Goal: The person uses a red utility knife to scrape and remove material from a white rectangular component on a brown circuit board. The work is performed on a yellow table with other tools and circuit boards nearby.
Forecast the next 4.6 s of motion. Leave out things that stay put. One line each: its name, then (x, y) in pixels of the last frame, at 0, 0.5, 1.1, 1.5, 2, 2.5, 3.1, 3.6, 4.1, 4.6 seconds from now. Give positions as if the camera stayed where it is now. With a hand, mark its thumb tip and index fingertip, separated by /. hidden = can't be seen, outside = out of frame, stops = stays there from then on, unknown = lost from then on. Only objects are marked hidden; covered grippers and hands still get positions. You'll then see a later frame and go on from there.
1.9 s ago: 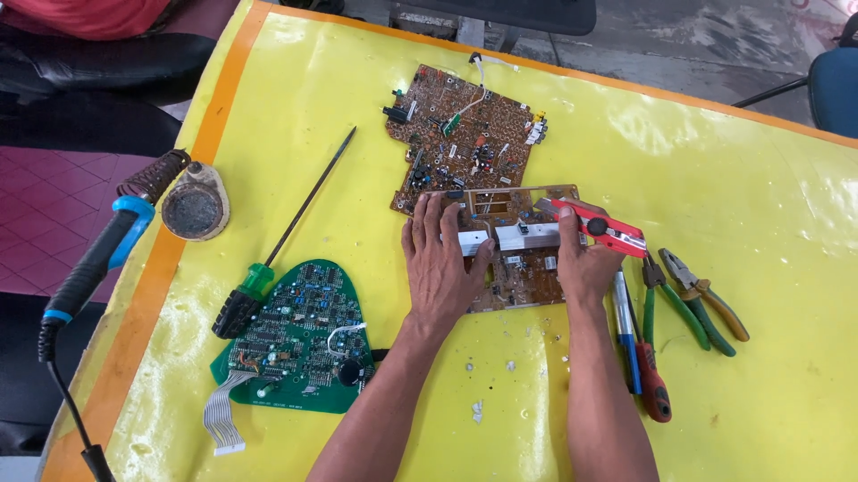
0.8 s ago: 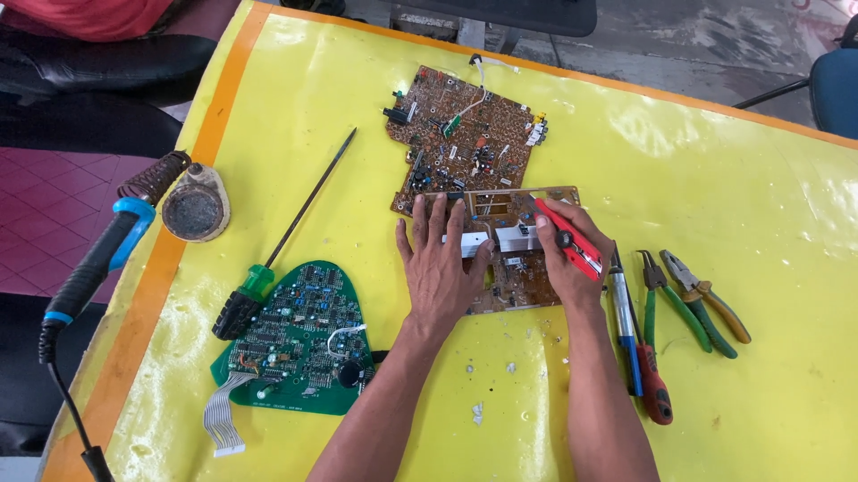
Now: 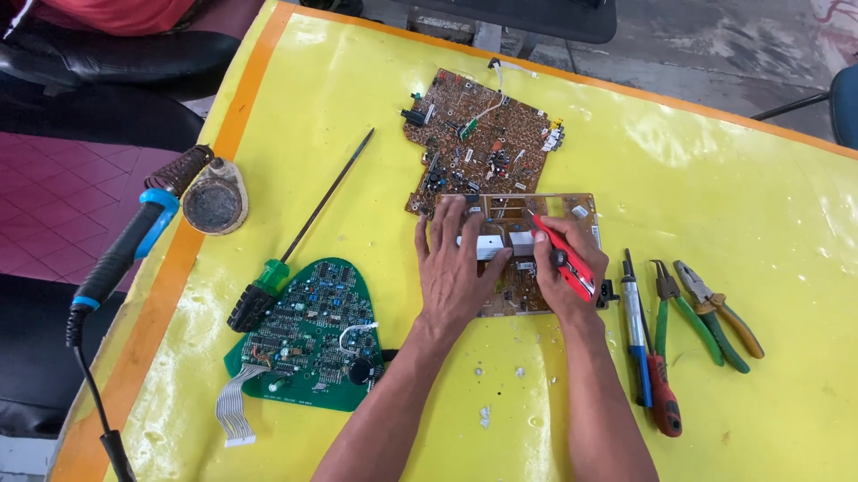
red utility knife: (563, 257) (557, 255) (559, 255) (546, 256) (524, 257) (533, 257) (548, 261) (539, 260) (582, 260) (608, 255)
left hand: (509, 249)/(481, 217) (487, 238)/(476, 234) (478, 238)/(470, 227) (464, 234)/(458, 229) (460, 233)/(458, 226) (463, 229)/(456, 213) (464, 212)/(461, 209) (466, 215)/(465, 210) (466, 215)/(465, 211) (455, 212)/(455, 208)
right hand: (537, 233)/(541, 219) (530, 236)/(527, 227) (532, 235)/(532, 226) (520, 234)/(521, 221) (496, 242)/(497, 227) (502, 239)/(503, 226) (525, 241)/(522, 227) (517, 242)/(518, 230) (561, 237)/(559, 235) (584, 231)/(581, 226)

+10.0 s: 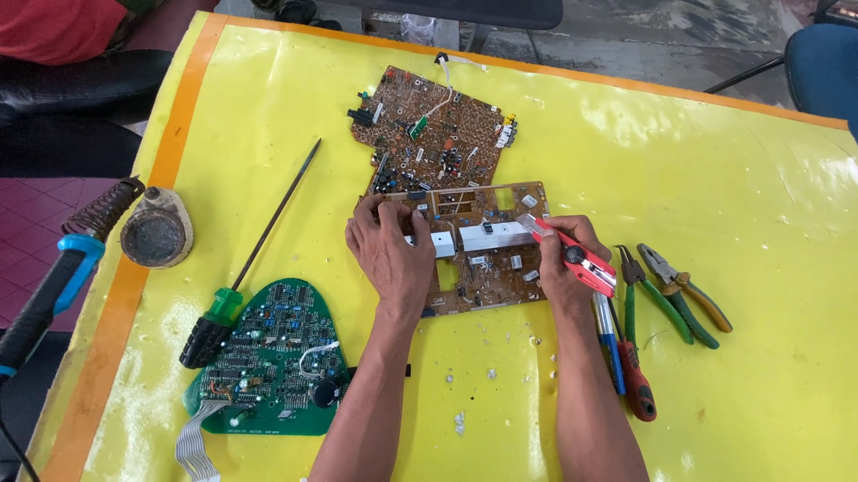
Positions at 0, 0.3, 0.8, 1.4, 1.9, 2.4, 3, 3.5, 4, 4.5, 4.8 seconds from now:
red utility knife: (574, 256) (573, 253) (577, 256) (574, 253) (566, 254) (569, 253) (566, 252) (556, 255) (557, 252) stops
left hand: (415, 218)/(406, 220) (413, 218)/(408, 220) (413, 218)/(408, 219) (421, 220)/(410, 213) (427, 217)/(413, 212) (426, 221)/(410, 219) (437, 222)/(413, 210) (434, 221)/(414, 212) (429, 222)/(413, 211) (423, 216)/(412, 212) (414, 215)/(409, 215)
right hand: (551, 228)/(548, 227) (553, 227)/(550, 226) (556, 228)/(551, 226) (556, 226)/(552, 225) (546, 227)/(542, 225) (546, 226)/(544, 224) (541, 225)/(538, 220) stops

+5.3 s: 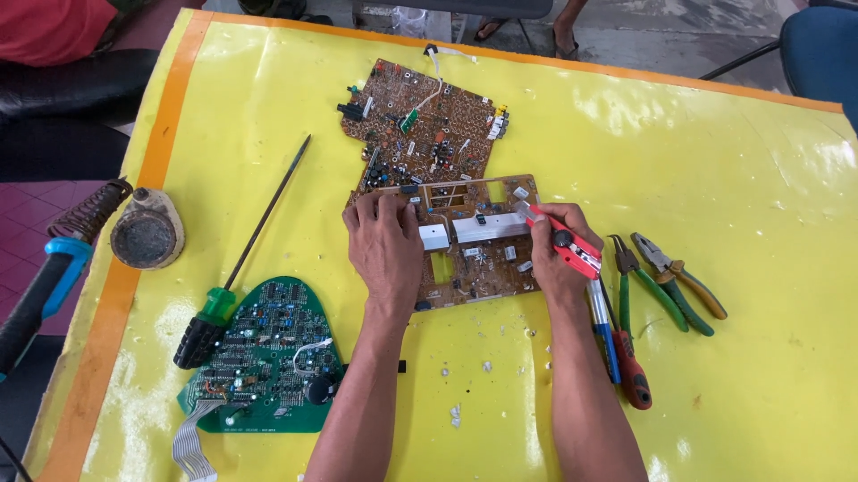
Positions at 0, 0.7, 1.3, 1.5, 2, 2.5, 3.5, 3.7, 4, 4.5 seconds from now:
red utility knife: (563, 240) (556, 243) (544, 247) (540, 246) (539, 244) (540, 248) (536, 242) (545, 241) (557, 245) (571, 241)
left hand: (405, 210)/(403, 213) (408, 212)/(400, 214) (406, 213)/(403, 215) (406, 213)/(402, 214) (406, 214)/(402, 215) (410, 213)/(403, 212) (442, 218)/(436, 218) (443, 220)/(437, 219) (444, 222)/(428, 222) (444, 224)/(423, 217)
right hand: (542, 215)/(539, 213) (531, 219)/(531, 212) (516, 224)/(515, 215) (511, 222)/(510, 210) (511, 221)/(511, 210) (513, 225)/(512, 217) (509, 221)/(507, 215) (517, 218)/(517, 214) (533, 215)/(531, 214) (550, 213)/(549, 210)

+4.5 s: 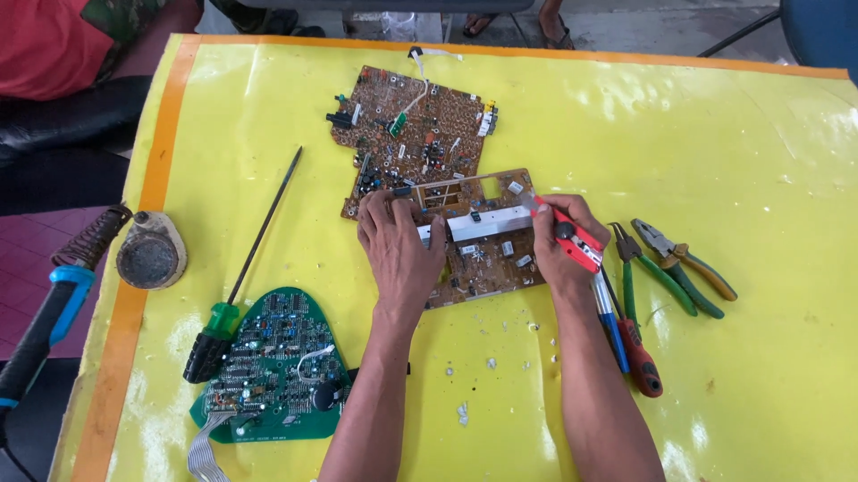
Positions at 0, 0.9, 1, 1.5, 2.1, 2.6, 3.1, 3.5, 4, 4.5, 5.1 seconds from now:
red utility knife: (566, 233) (548, 235) (542, 236) (536, 236) (549, 238) (529, 241) (508, 246) (514, 249) (490, 250) (479, 251) (478, 246)
left hand: (437, 224)/(416, 220) (430, 221)/(401, 214) (423, 219)/(402, 212) (441, 221)/(405, 206) (444, 222)/(411, 202) (411, 216)/(396, 211) (417, 217)/(400, 207) (404, 214)/(399, 209) (422, 219)/(397, 209) (404, 218)/(398, 207) (394, 223)/(393, 218)
right hand: (543, 206)/(541, 204) (522, 210)/(519, 204) (514, 211)/(512, 206) (507, 212)/(507, 205) (527, 209)/(524, 207) (505, 215)/(501, 212) (478, 223)/(478, 216) (488, 223)/(487, 214) (456, 229)/(459, 218) stops

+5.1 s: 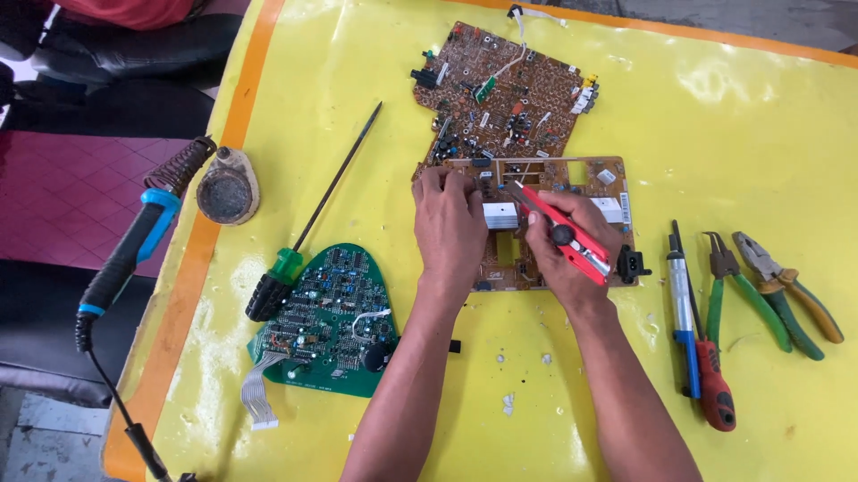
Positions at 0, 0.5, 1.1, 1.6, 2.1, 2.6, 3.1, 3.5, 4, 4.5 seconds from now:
red utility knife: (563, 233) (553, 234) (556, 236) (625, 216) (605, 218) (612, 216) (621, 214) (616, 212) (616, 219) (536, 234)
left hand: (469, 195)/(470, 190) (465, 193)/(468, 190) (470, 191)/(467, 190) (484, 190)/(473, 179) (497, 191)/(487, 174) (497, 190)/(491, 170) (496, 189)/(484, 176) (499, 190)/(482, 175) (490, 189)/(474, 173) (460, 185)/(457, 185)
right hand: (537, 211)/(543, 195) (526, 217)/(531, 199) (531, 214)/(533, 200) (603, 194)/(609, 178) (580, 198)/(587, 183) (591, 195)/(597, 182) (600, 193)/(606, 179) (588, 194)/(596, 180) (590, 200)/(596, 189) (509, 221)/(512, 199)

